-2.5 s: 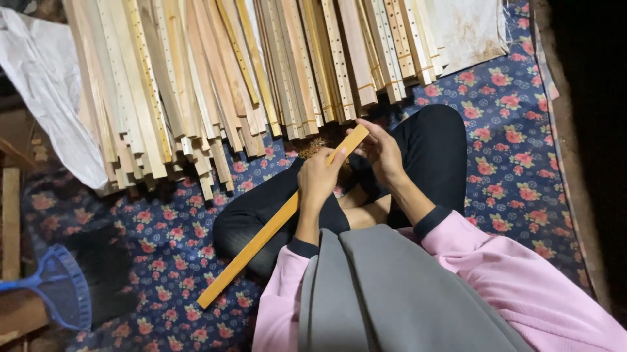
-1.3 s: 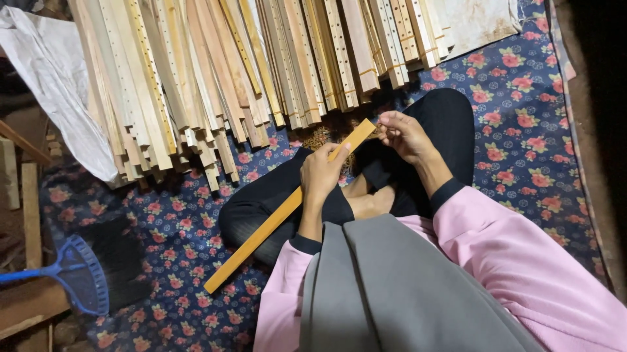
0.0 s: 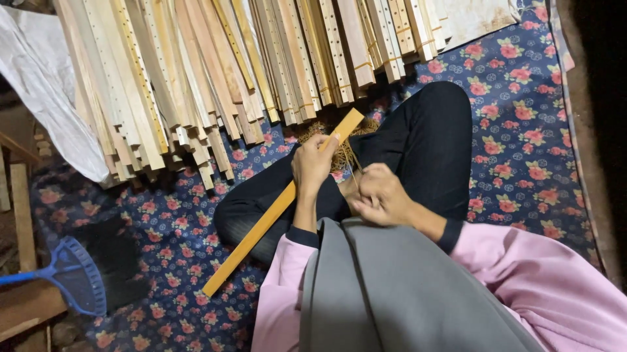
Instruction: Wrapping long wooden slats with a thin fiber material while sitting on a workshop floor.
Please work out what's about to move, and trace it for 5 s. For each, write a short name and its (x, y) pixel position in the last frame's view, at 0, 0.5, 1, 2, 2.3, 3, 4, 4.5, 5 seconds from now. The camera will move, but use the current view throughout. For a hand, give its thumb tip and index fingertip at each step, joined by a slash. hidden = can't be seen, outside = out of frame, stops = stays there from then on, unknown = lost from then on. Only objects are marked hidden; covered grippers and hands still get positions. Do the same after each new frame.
wide golden wooden slat bundle: (283, 202) (291, 206) (291, 208) (290, 212) (289, 213) (214, 120) (295, 177) (286, 189) (288, 191)
thin yellow rubber band: (350, 161) (364, 143) (369, 147) (373, 156) hidden hidden hidden hidden hidden
left hand: (337, 140)/(334, 145) (352, 153)/(345, 155) (359, 159)/(352, 162) (364, 164)/(358, 168) (368, 165)/(356, 155) (305, 129)/(253, 133) (285, 208)/(275, 191) (332, 149)/(314, 124) (333, 148)/(323, 136)
right hand: (352, 206)/(370, 206) (380, 140)/(376, 125) (370, 148)/(366, 133) (380, 169)/(367, 153) (378, 179)/(370, 157) (339, 172)/(335, 160) (371, 80)/(375, 65) (359, 96)/(356, 86) (363, 120)/(365, 119)

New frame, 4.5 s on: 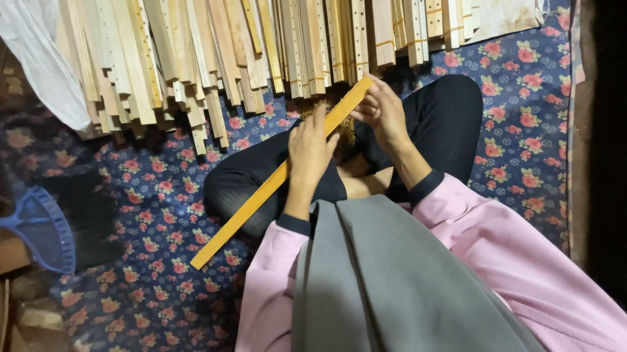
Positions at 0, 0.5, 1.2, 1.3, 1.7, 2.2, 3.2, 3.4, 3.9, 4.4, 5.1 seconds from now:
wide golden wooden slat bundle: (282, 173) (286, 174) (284, 177) (283, 178) (282, 179) (275, 181) (280, 190) (278, 191) (275, 192) (263, 201) (265, 157)
thin yellow rubber band: hidden hidden (367, 113) (364, 115) (366, 104) (354, 137) (371, 126) (373, 127) (373, 130) (364, 103) (351, 63)
left hand: (336, 137)/(322, 108) (337, 137)/(328, 122) (340, 134)/(329, 125) (341, 135)/(330, 125) (338, 134)/(331, 125) (331, 136)/(326, 122) (348, 156)/(343, 140) (346, 154)/(343, 141) (351, 154)/(346, 141) (333, 171)/(314, 146) (208, 224)/(222, 238)
right hand: (373, 85)/(369, 75) (365, 111)/(367, 110) (372, 107)/(373, 100) (377, 104)/(374, 99) (370, 104)/(377, 66) (356, 183)/(370, 188) (372, 118)/(370, 114) (374, 138)/(359, 122) (373, 131)/(371, 121) (378, 124)/(372, 114) (310, 106)/(311, 97)

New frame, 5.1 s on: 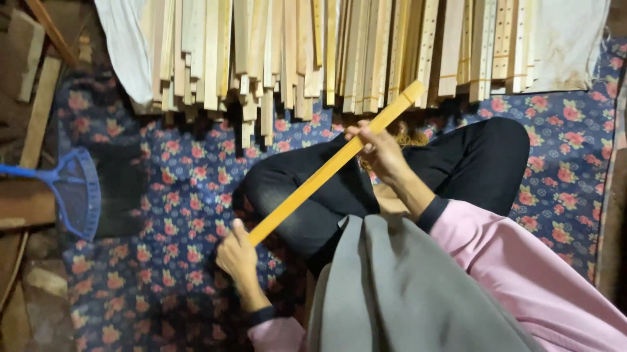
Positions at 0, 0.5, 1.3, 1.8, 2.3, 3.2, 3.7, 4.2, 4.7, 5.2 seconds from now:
wide golden wooden slat bundle: (333, 165) (385, 54) (399, 23) (414, 23) stops
narrow tan wooden slat bundle: (317, 27) (317, 27) (317, 27) outside outside (348, 3) (343, 5) (345, 1) (335, 31) (340, 26)
left hand: (238, 222)/(245, 239) (371, 169)/(354, 153) (375, 139)/(373, 120) (345, 137)/(338, 122) (350, 125)/(343, 114) (333, 109)/(325, 113) (331, 99)/(324, 107) (334, 103)/(325, 111) (328, 115)/(325, 112) (328, 109)/(328, 114)
right hand: (363, 128)/(362, 121) (357, 91)/(393, 63) (377, 67)/(388, 44) (313, 74)/(322, 81) (334, 71)/(336, 67) (336, 67)/(343, 58) (340, 70)/(345, 55) (334, 78)/(343, 72) (332, 118)/(339, 107) (332, 83)/(329, 90)

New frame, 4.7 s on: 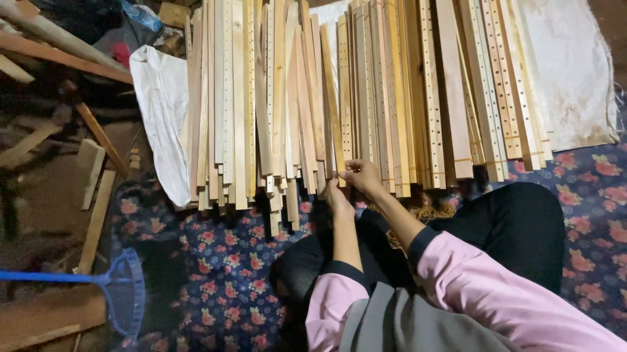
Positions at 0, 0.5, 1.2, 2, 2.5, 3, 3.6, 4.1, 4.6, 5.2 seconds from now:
narrow tan wooden slat bundle: (333, 106) (334, 103) (316, 237) (341, 264) (342, 265) (340, 272) (338, 278) (345, 279) (340, 282) (341, 281)
left hand: (338, 174)/(335, 171) (336, 170)/(337, 173) (231, 326)/(243, 321) (236, 334)/(235, 320) (229, 342)/(232, 327) outside/(240, 342) (391, 226)/(379, 225) (399, 220)/(389, 241) (410, 236)/(388, 240) (389, 222)/(387, 239)
right hand: (342, 177)/(347, 166) (335, 150)/(335, 154) (371, 173)/(370, 157) (420, 209)/(431, 189) (419, 207)/(427, 191) (411, 211)/(419, 193) (402, 214)/(416, 197) (396, 214)/(398, 212) (404, 210)/(404, 210) (427, 213)/(417, 198)

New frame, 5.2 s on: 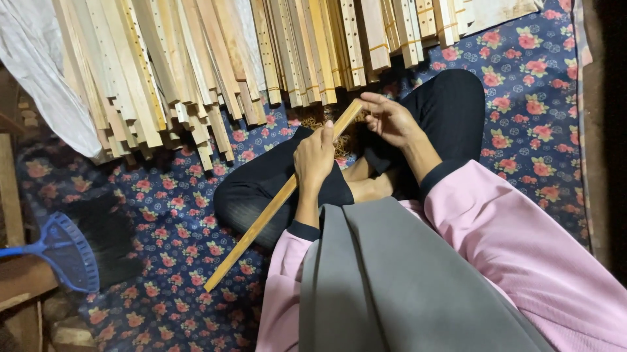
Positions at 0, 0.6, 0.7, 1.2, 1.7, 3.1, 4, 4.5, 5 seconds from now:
narrow tan wooden slat bundle: (284, 195) (282, 196) (281, 196) (282, 194) (286, 199) (213, 141) (281, 47) (298, 134) (276, 183)
thin yellow rubber band: (363, 114) (349, 120) (345, 139) (358, 134) (361, 128) hidden hidden hidden hidden
left hand: (327, 122)/(332, 144) (332, 128)/(333, 149) (330, 128)/(331, 148) (329, 129)/(331, 150) (340, 139)/(339, 157) (364, 152)/(343, 129) (294, 111)/(276, 102) (274, 181)/(267, 169) (313, 165)/(303, 142)
right hand: (374, 109)/(363, 95) (355, 127)/(354, 115) (353, 157)/(358, 158) (384, 135)/(377, 111) (366, 127)/(366, 106) (348, 171)/(348, 163) (325, 129)/(317, 111) (376, 20)/outside (349, 92)/(357, 79)

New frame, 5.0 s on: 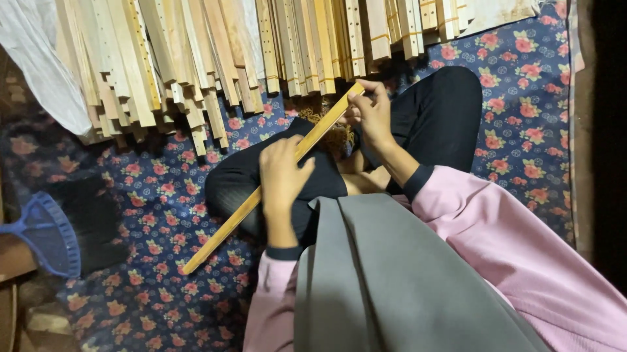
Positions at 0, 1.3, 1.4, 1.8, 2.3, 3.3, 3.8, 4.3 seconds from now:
narrow tan wooden slat bundle: (273, 179) (272, 184) (271, 184) (271, 185) (275, 180) (275, 191) stops
thin yellow rubber band: hidden (365, 106) (362, 102) (347, 113) (358, 134) (361, 133) (356, 141) (364, 134)
left hand: (311, 163)/(302, 140) (327, 137)/(317, 133) (327, 138)/(318, 135) (329, 136)/(317, 134) (329, 134)/(318, 134) (342, 156)/(331, 151) stops
right hand: (352, 93)/(359, 81) (371, 102)/(368, 83) (368, 96)/(369, 72) (347, 130)/(350, 124) (389, 132)/(378, 110) (363, 135)/(356, 125) (355, 139)/(356, 132) (361, 140)/(360, 131)

